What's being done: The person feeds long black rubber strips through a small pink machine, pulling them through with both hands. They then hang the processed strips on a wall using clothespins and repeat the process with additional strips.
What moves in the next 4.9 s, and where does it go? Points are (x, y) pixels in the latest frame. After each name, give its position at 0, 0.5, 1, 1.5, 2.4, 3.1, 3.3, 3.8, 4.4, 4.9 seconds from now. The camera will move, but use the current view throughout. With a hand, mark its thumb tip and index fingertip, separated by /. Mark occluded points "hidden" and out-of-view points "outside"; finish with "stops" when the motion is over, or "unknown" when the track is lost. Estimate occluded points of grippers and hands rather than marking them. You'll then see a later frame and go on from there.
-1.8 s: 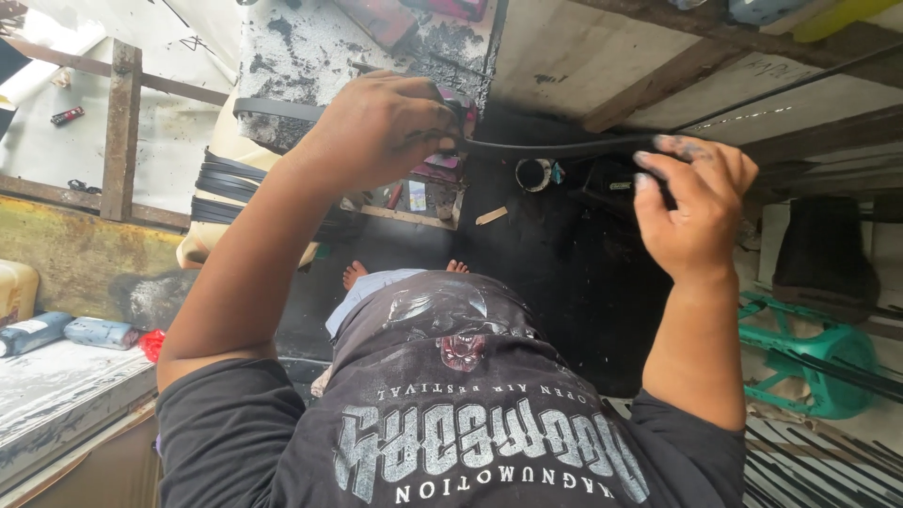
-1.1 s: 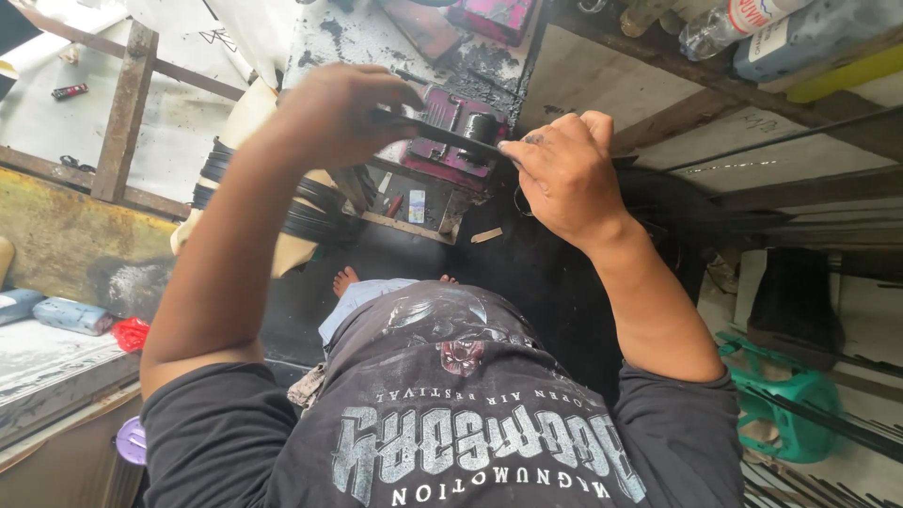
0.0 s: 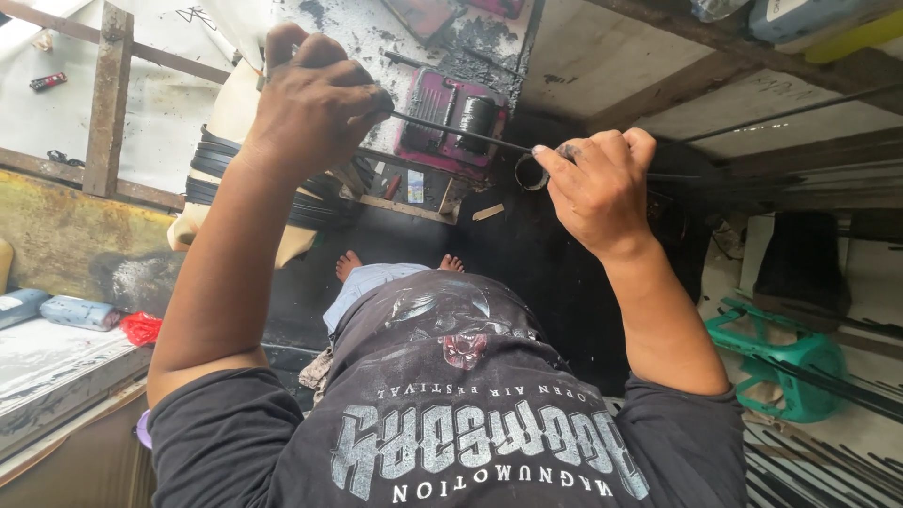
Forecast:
long black rubber strip: (463, 133) (531, 154) (544, 161) (509, 145) (417, 124) (512, 146) (538, 154) (556, 159) (478, 122) (406, 103)
left hand: (387, 105)/(374, 115) (443, 122)/(444, 136) (480, 135)/(482, 126) (445, 126)/(457, 111) (340, 96)/(330, 106) (426, 120)/(421, 120) (451, 124)/(443, 128) (478, 129)/(477, 119) (402, 112)/(404, 97) (323, 76)/(313, 91)
right hand: (567, 152)/(539, 155) (641, 182)/(603, 180) (638, 185)/(613, 175) (571, 153)/(548, 142) (540, 140)/(507, 140) (626, 169)/(593, 170) (652, 182)/(616, 175) (643, 176)/(621, 165) (566, 140)/(546, 129) (519, 120)/(488, 118)

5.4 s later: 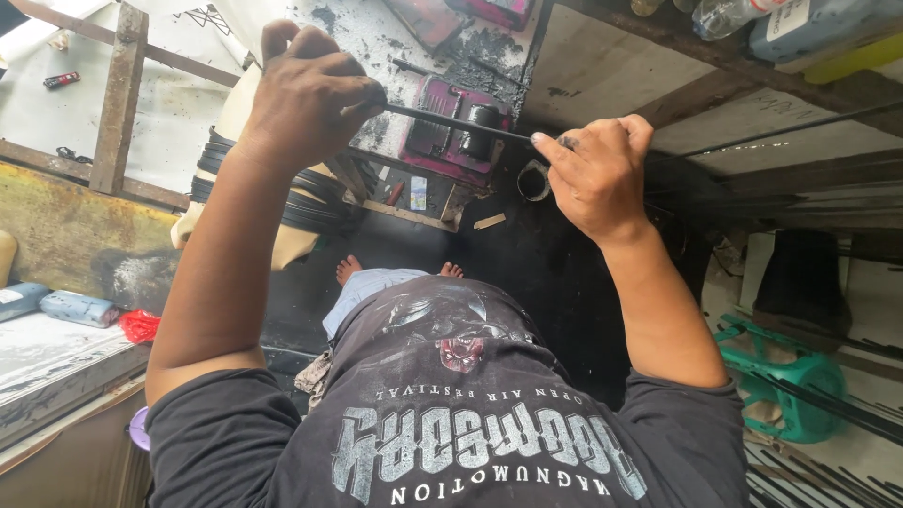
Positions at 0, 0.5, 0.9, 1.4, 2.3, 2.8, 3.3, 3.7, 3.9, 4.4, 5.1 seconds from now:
long black rubber strip: (459, 124) (529, 147) (552, 163) (546, 155) (425, 125) (482, 144) (541, 160) (557, 161) (558, 161) (478, 128) (428, 118)
left hand: (385, 101)/(373, 108) (446, 123)/(441, 127) (474, 128)/(469, 127) (502, 140)/(504, 133) (344, 92)/(336, 111) (405, 117)/(395, 118) (459, 132)/(458, 135) (492, 135)/(496, 123) (502, 139)/(507, 129) (394, 107)/(392, 93) (344, 81)/(335, 98)
right hand: (565, 145)/(536, 143) (638, 174)/(601, 167) (630, 189)/(616, 180) (609, 171)/(585, 159) (541, 148)/(507, 145) (590, 164)/(559, 164) (646, 186)/(614, 179) (638, 184)/(615, 172) (623, 176)/(598, 165) (582, 155)/(561, 144) (544, 139)/(513, 138)

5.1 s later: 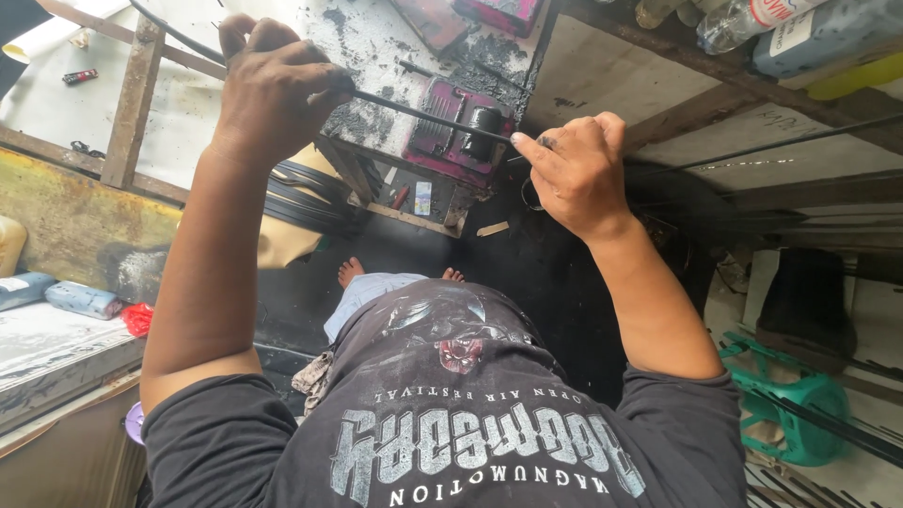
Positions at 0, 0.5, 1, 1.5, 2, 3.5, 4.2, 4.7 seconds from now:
long black rubber strip: (435, 119) (497, 143) (558, 161) (565, 168) (522, 132) (494, 145) (565, 163) (583, 159)
left hand: (354, 80)/(345, 97) (414, 111)/(405, 116) (471, 134)/(467, 133) (495, 132)/(501, 125) (454, 108)/(461, 96) (404, 109)/(393, 122) (471, 134)/(475, 136) (508, 120)/(515, 117)
right hand: (548, 143)/(517, 141) (607, 169)/(575, 167) (662, 192)/(631, 185) (639, 189)/(619, 179) (592, 163)/(577, 149) (615, 179)/(580, 174) (654, 202)/(640, 189) (663, 192)/(636, 180)

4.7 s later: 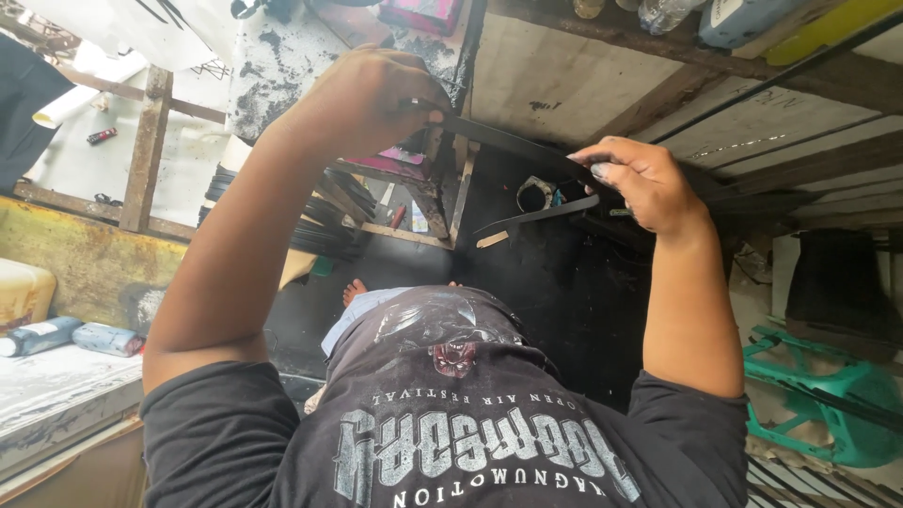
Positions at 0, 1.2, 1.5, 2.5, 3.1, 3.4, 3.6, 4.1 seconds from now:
long black rubber strip: (515, 144) (384, 117) (387, 122) (512, 157) (557, 190) (553, 198) (545, 188) (474, 212)
left hand: (434, 114)/(440, 110) (293, 97)/(286, 108) (297, 99)/(291, 112) (409, 133)/(411, 139) (452, 156)/(450, 151) (444, 168)/(441, 164) (435, 178)/(435, 169) (374, 207)/(374, 196)
right hand: (602, 167)/(576, 160) (509, 137)/(472, 129) (512, 139)/(473, 134) (632, 183)/(597, 176) (674, 219)/(660, 207) (669, 229)/(655, 215) (657, 229)/(645, 214) (584, 247)/(570, 235)

